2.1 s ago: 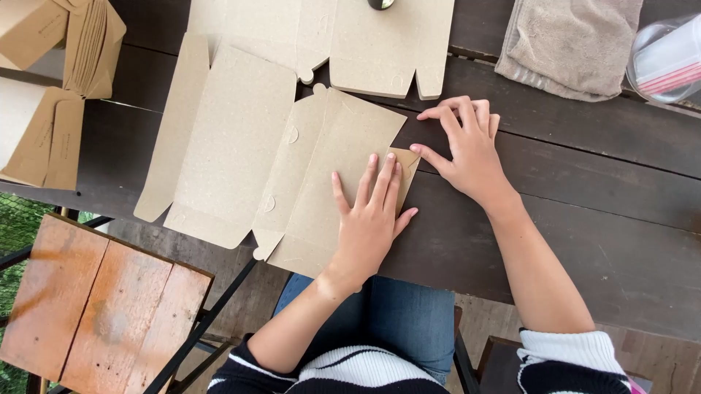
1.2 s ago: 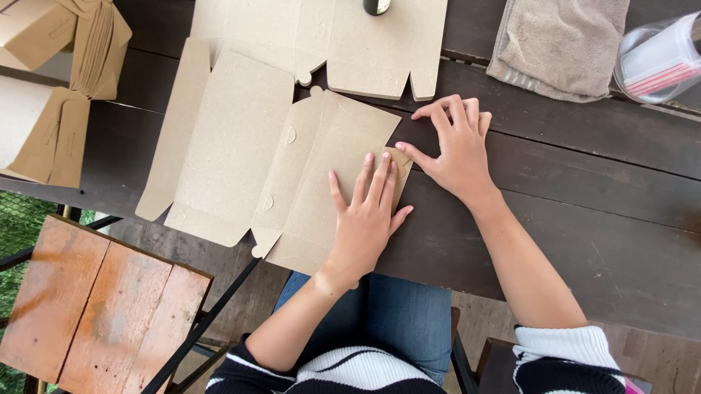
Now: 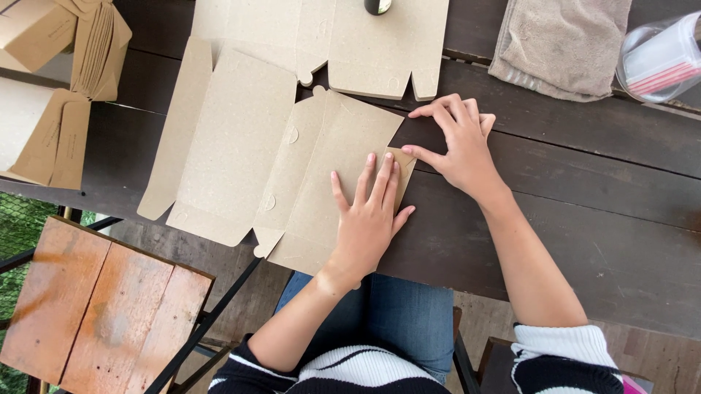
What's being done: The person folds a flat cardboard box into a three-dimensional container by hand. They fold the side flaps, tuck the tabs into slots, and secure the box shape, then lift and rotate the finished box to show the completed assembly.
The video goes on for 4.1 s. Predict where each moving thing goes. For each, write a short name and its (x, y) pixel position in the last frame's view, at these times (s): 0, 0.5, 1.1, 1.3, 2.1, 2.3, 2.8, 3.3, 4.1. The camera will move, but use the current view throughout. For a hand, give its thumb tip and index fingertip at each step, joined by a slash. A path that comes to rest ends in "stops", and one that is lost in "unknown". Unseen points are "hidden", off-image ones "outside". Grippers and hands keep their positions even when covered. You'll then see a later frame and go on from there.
flat brown cardboard box blank: (282, 171) (281, 170) (281, 170) (282, 171) (323, 191) (330, 195) stops
left hand: (416, 207)/(398, 166) (415, 208)/(398, 166) (416, 208)/(397, 166) (416, 208)/(397, 165) (460, 238)/(440, 187) (462, 238)/(440, 189) (455, 228)/(444, 184) (455, 229)/(444, 184) (412, 222)/(391, 164)
right hand: (401, 151)/(412, 119) (400, 151)/(412, 119) (395, 148)/(412, 118) (400, 150)/(412, 119) (409, 161)/(417, 130) (413, 162)/(422, 132) (443, 208)/(432, 142) (443, 166)/(452, 141) (429, 160)/(439, 128)

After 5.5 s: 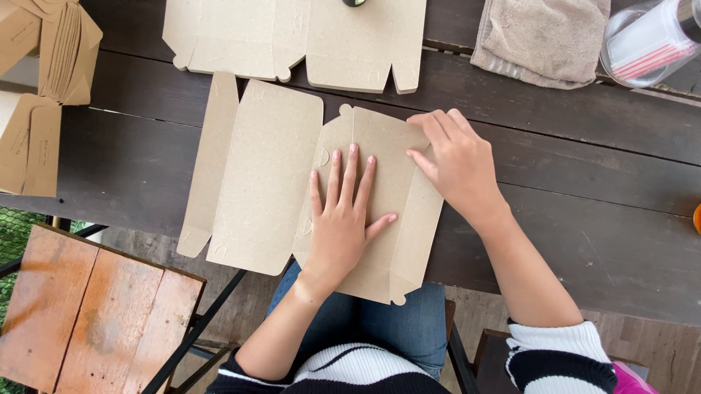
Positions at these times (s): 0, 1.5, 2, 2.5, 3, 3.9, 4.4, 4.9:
right hand: (411, 151)/(413, 126) (382, 182)/(379, 171) (383, 186)/(379, 177) (395, 172)/(392, 170) (404, 164)/(402, 159) (414, 160)/(411, 156) (400, 154)/(400, 151) (369, 146)/(368, 144)

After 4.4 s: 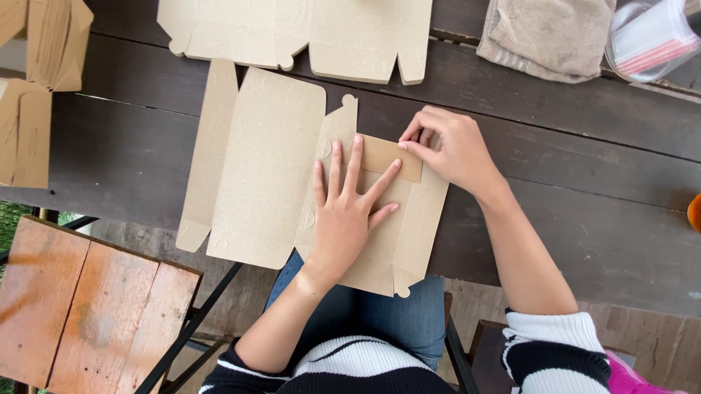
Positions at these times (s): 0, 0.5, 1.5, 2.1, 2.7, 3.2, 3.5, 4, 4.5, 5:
right hand: (405, 146)/(406, 143) (374, 138)/(374, 135) (410, 147)/(408, 143) (424, 152)/(427, 146) (398, 148)/(400, 142) (362, 140)/(361, 133) (366, 143)/(365, 134) (364, 144)/(366, 136) (411, 153)/(415, 147) (426, 156)/(430, 148)

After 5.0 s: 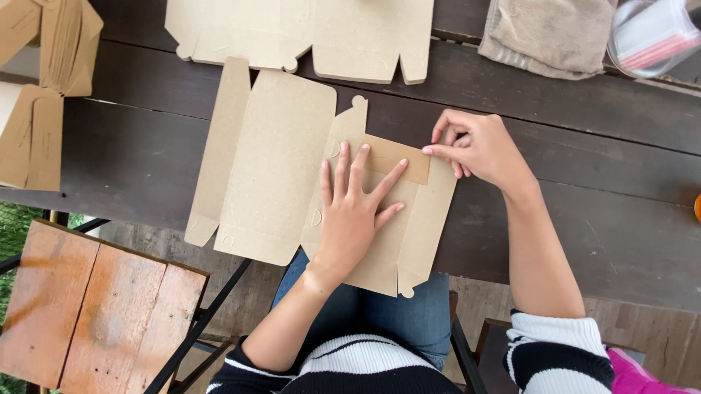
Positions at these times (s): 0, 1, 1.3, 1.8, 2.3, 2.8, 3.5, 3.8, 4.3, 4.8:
flat brown cardboard box blank: (328, 184) (330, 187) (329, 185) (328, 185) (329, 184) (336, 185) (391, 193) stops
left hand: (406, 204)/(408, 161) (407, 205)/(360, 142) (405, 206)/(378, 143) (405, 206)/(382, 147) (405, 206)/(379, 151) (411, 207)/(392, 157) (407, 214)/(402, 158) (412, 217)/(407, 156) (417, 222)/(407, 156) (418, 223)/(406, 156)
right hand: (430, 154)/(434, 146) (414, 162)/(412, 143) (419, 127)/(423, 111) (408, 130)/(408, 108) (380, 160)/(363, 125) (423, 129)/(412, 105) (442, 117)/(430, 112) (418, 127)/(417, 103) (415, 130)/(413, 106) (417, 130)/(409, 122)

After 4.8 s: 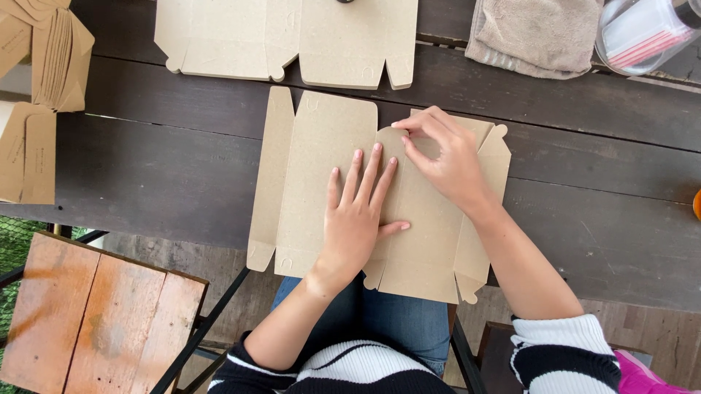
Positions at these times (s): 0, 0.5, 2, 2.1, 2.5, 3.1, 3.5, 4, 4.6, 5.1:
left hand: (409, 228)/(394, 161) (409, 229)/(389, 157) stops
right hand: (402, 135)/(393, 128) (393, 157)/(384, 157) (382, 131)/(396, 124) (381, 133)/(396, 124) (381, 132)/(395, 123) (378, 131)/(395, 122) (378, 132)/(395, 122) (390, 140)/(406, 123) (390, 133)/(411, 120) (376, 134)/(400, 120)

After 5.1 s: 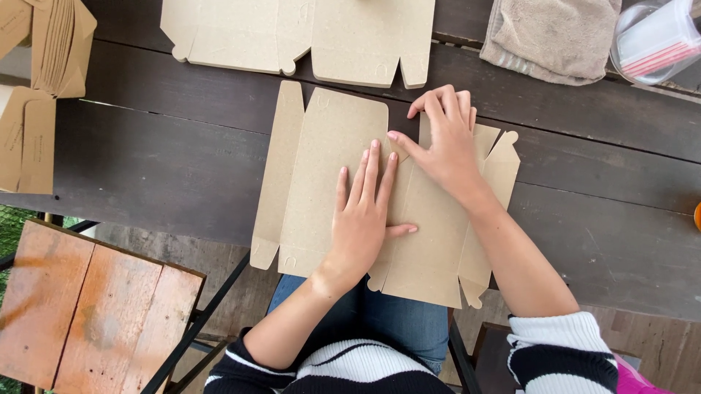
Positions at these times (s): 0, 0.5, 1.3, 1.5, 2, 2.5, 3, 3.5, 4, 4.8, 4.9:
left hand: (415, 231)/(395, 156) (415, 232)/(395, 156) (416, 231)/(397, 156) (417, 231)/(397, 156) (416, 232)/(397, 156) (416, 231)/(398, 157) (418, 232)/(399, 161) (378, 201)/(351, 148) (331, 183)/(320, 128) (319, 165)/(313, 126) (320, 165)/(317, 126)
right hand: (388, 135)/(413, 121) (399, 142)/(420, 121) (412, 149)/(420, 119) (410, 147)/(420, 120) (396, 140)/(416, 121) (390, 132)/(408, 118) (372, 131)/(380, 102) (364, 130)/(375, 108) (365, 126)/(370, 104) (364, 125)/(364, 94) (365, 125)/(364, 90)

